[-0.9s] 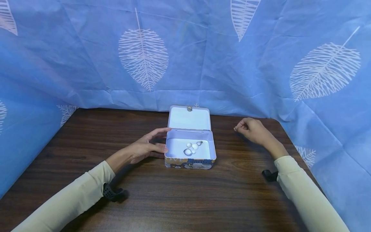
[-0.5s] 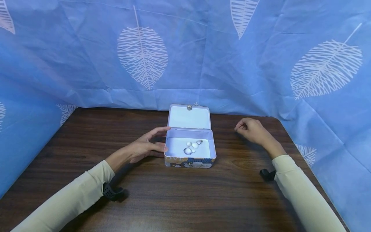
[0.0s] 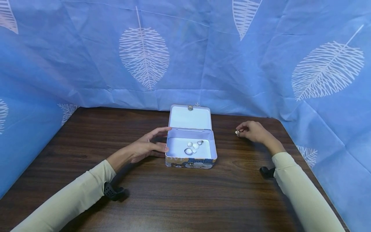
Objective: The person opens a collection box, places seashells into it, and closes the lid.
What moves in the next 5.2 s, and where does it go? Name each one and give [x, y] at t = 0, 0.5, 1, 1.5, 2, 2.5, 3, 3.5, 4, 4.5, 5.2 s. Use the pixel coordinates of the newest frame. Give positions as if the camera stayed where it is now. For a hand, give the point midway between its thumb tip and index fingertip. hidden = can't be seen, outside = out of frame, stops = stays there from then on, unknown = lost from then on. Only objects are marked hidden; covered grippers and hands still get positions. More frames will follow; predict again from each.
small white seashell: [237, 132] [236, 132] [233, 128] [228, 125] [218, 122] [204, 125] [197, 139] stops
left hand: [174, 138] [174, 138] [174, 138] [174, 138] [174, 139] [174, 138] [174, 139] [174, 137] [169, 122] [173, 117] [175, 113]
right hand: [241, 132] [240, 132] [237, 127] [234, 124] [221, 122] [207, 125] [204, 127] [216, 123] [218, 120] [215, 119] [216, 116]

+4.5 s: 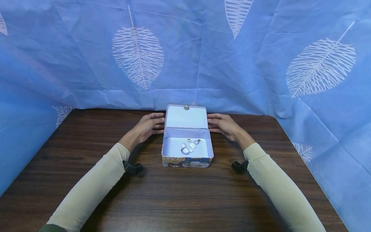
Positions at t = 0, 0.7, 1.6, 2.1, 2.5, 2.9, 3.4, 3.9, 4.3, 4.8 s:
hinged tin box with cartoon bears: [187, 144] [187, 142] [189, 139] [188, 137] [190, 136] [190, 137] [190, 137] [190, 134] stops
left hand: [169, 116] [171, 112] [170, 110] [170, 110] [170, 112] [169, 113] [170, 120] [173, 126] [174, 131] [174, 134]
right hand: [211, 118] [212, 115] [215, 111] [216, 113] [217, 115] [218, 114] [218, 124] [218, 126] [218, 129] [217, 133]

